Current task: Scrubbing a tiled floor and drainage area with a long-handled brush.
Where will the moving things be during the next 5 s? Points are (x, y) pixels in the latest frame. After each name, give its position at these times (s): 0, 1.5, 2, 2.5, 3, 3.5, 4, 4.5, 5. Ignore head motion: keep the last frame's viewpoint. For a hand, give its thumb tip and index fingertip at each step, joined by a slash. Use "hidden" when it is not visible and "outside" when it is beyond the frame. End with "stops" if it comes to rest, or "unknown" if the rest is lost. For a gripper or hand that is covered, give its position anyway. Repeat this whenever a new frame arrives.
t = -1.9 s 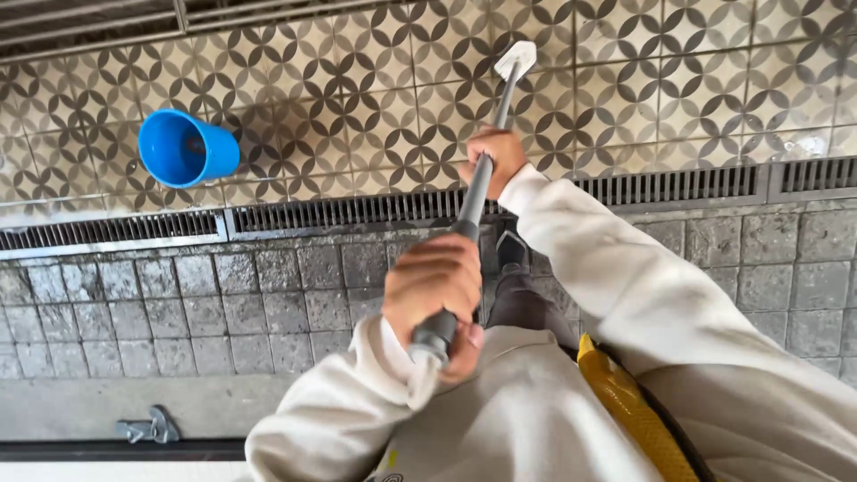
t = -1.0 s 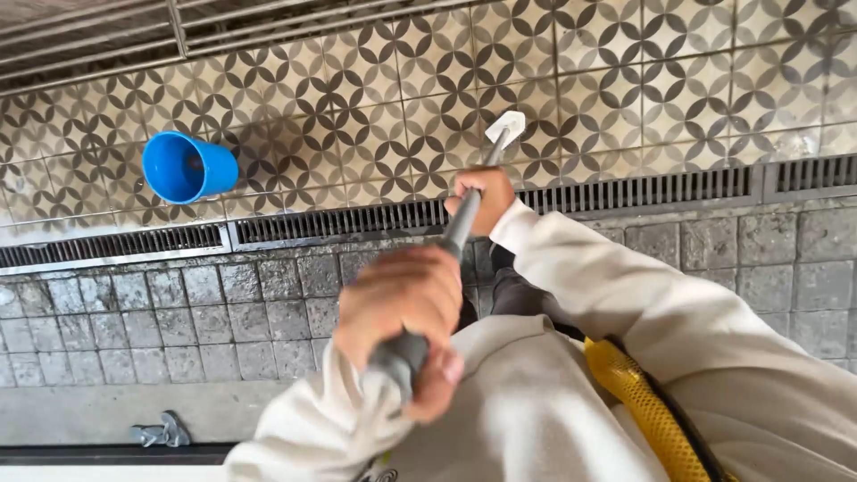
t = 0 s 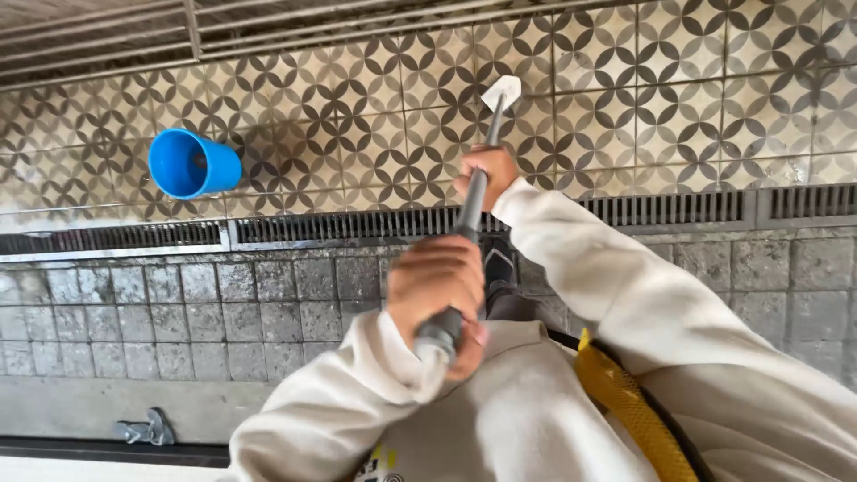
long-handled scrub brush with grey pole and white head: (474, 201) (507, 240) (517, 254) (531, 271) (534, 279) (523, 277) (530, 249) (526, 224) (507, 224)
left hand: (485, 337)/(466, 338) (531, 387)/(509, 383) (546, 402)/(524, 395) (577, 432)/(557, 425) (585, 434)/(554, 423) (527, 413)/(507, 424) (562, 394)/(540, 392) (577, 395)/(555, 378) (563, 405)/(538, 391)
right hand: (464, 196)/(480, 198) (483, 216)/(501, 219) (492, 220)/(511, 229) (507, 233)/(526, 241) (503, 232)/(523, 239) (502, 257)/(523, 262) (508, 216)/(530, 223) (507, 201)/(526, 207) (488, 202)/(507, 211)

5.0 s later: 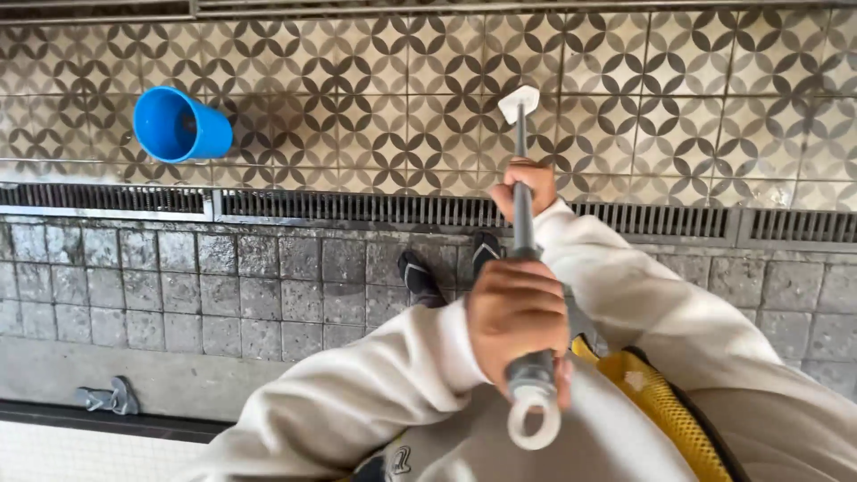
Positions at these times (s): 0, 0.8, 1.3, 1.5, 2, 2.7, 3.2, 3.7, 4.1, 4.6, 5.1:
long-handled scrub brush with grey pole and white head: (524, 214) (503, 226) (525, 227) (496, 277) (494, 279) (481, 207) (479, 189) (489, 206) (491, 197) (503, 196) (504, 218)
left hand: (573, 385)/(550, 369) (541, 388)/(521, 370) (560, 415)/(543, 386) (530, 436)/(510, 421) (516, 443)/(507, 420) (492, 345)/(475, 341) (502, 314)/(487, 310) (516, 345)/(500, 343) (524, 331)/(508, 325) (525, 337)/(509, 331) (536, 370)/(514, 362)
right hand: (502, 198)/(520, 208) (483, 207)/(503, 215) (498, 203)/(517, 210) (483, 233)/(500, 243) (476, 234)/(493, 245) (459, 194)/(479, 199) (456, 185)/(475, 195) (461, 194)/(480, 203) (457, 182)/(475, 191) (466, 183)/(484, 192) (476, 195)/(495, 205)

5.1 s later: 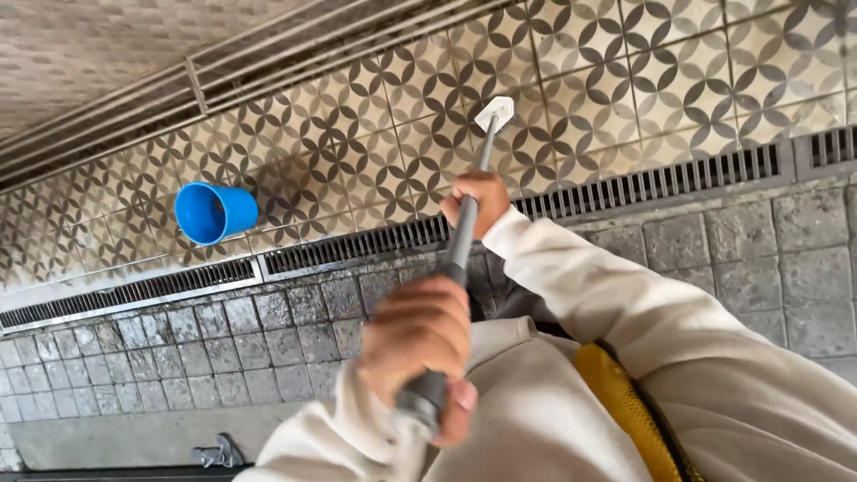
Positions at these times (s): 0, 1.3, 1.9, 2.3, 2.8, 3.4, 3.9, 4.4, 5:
long-handled scrub brush with grey pole and white head: (462, 232) (279, 439) (206, 429) (155, 391) (97, 373) (41, 370) (34, 343) (40, 338) (19, 300)
left hand: (479, 397)/(457, 393) outside outside outside outside outside outside outside outside
right hand: (452, 207)/(472, 212) (335, 386)/(339, 374) (270, 380)/(274, 372) (225, 356)/(229, 346) (178, 343)/(182, 333) (116, 343)/(121, 339) (117, 315)/(125, 312) (119, 308)/(128, 306) (108, 282)/(118, 279)

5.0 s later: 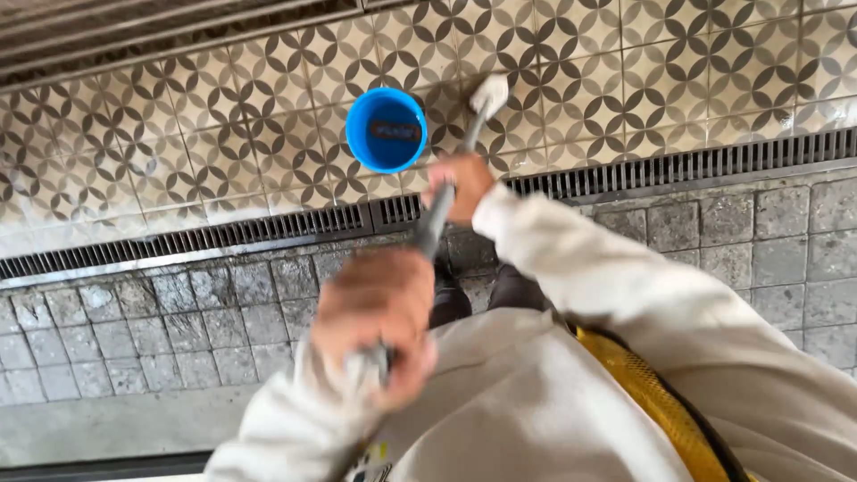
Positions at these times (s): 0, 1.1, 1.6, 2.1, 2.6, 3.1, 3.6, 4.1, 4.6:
long-handled scrub brush with grey pole and white head: (437, 214) (475, 228) (492, 243) (519, 255) (513, 252) (502, 240) (483, 221) (466, 198) (468, 204)
left hand: (455, 372)/(424, 383) (498, 365)/(471, 370) (512, 369)/(489, 373) (564, 408)/(540, 397) (563, 390)/(535, 392) (549, 362)/(523, 366) (530, 355)/(509, 358) (519, 343)/(497, 350) (520, 353)/(497, 362)
right hand: (432, 206)/(451, 202) (455, 209)/(476, 205) (470, 220)/(491, 218) (488, 230)/(510, 231) (482, 221)/(502, 220) (472, 212)/(492, 214) (459, 205)/(479, 200) (445, 196)/(466, 193) (445, 203)/(463, 200)

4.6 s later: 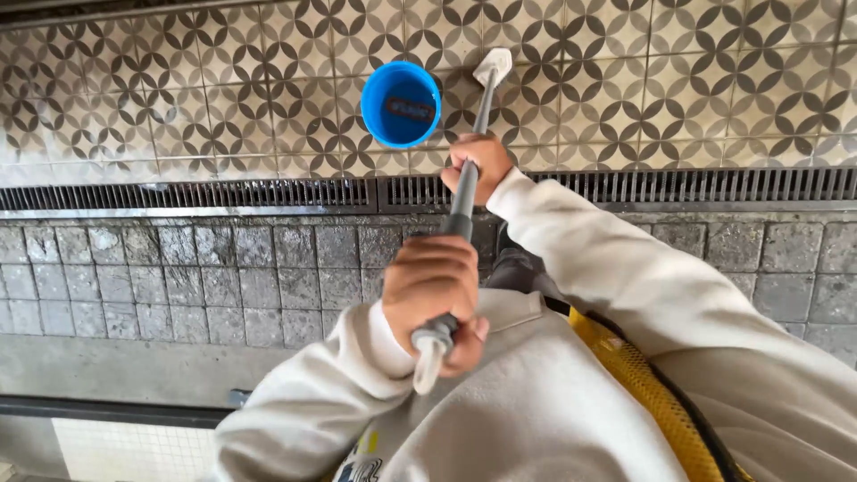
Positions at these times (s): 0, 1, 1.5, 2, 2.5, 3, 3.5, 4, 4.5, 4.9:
long-handled scrub brush with grey pole and white head: (465, 190) (475, 220) (490, 246) (513, 277) (502, 278) (521, 247) (526, 242) (513, 257) (513, 260) (520, 246)
left hand: (481, 340)/(455, 345) (496, 375)/(473, 382) (522, 404)/(496, 407) (547, 424)/(523, 430) (506, 417)/(481, 418) (542, 395)/(520, 400) (564, 398)/(545, 397) (544, 404)/(525, 403) (539, 402)/(510, 403) (551, 393)/(528, 398)
right hand: (449, 190)/(468, 189) (454, 209)/(475, 206) (469, 224)/(491, 222) (480, 239)/(501, 238) (473, 253)/(496, 249) (491, 221)/(512, 221) (493, 216)/(514, 221) (482, 224)/(503, 226) (487, 227)/(507, 230) (493, 219)/(513, 220)

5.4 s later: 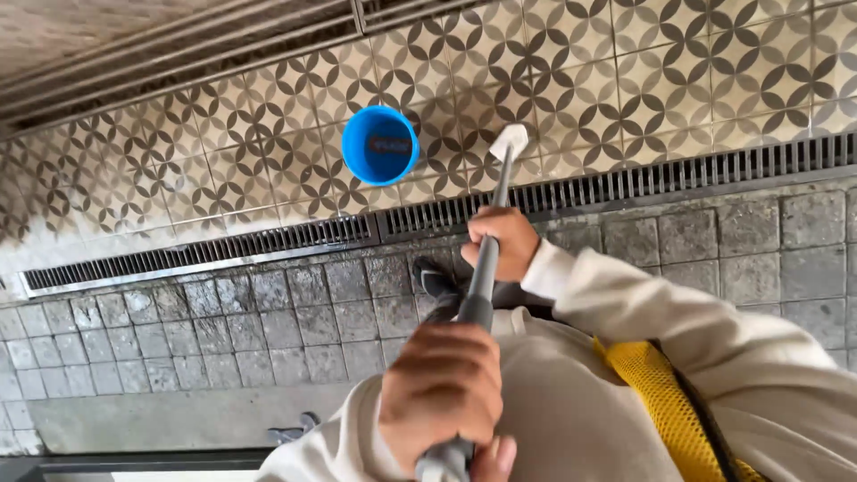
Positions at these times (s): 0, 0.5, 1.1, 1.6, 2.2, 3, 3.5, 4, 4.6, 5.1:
long-handled scrub brush with grey pole and white head: (483, 265) (483, 259) (484, 197) (500, 184) (509, 206) (514, 163) (534, 201) (539, 237) (528, 187) (528, 153)
left hand: (501, 408)/(472, 416) (497, 392)/(470, 396) (509, 354)/(482, 358) (525, 346)/(502, 347) (565, 354)/(537, 355) (554, 291)/(538, 300) (601, 342)/(580, 351) (616, 378)/(589, 383) (619, 365)/(595, 353) (593, 315)/(571, 321)
right hand: (468, 244)/(487, 240) (466, 228)/(488, 227) (467, 187)/(490, 191) (474, 172)/(494, 176) (481, 192)/(503, 189) (482, 159)/(506, 154) (492, 180)/(514, 180) (500, 200)/(523, 202) (485, 165)/(508, 169) (489, 153)/(513, 151)

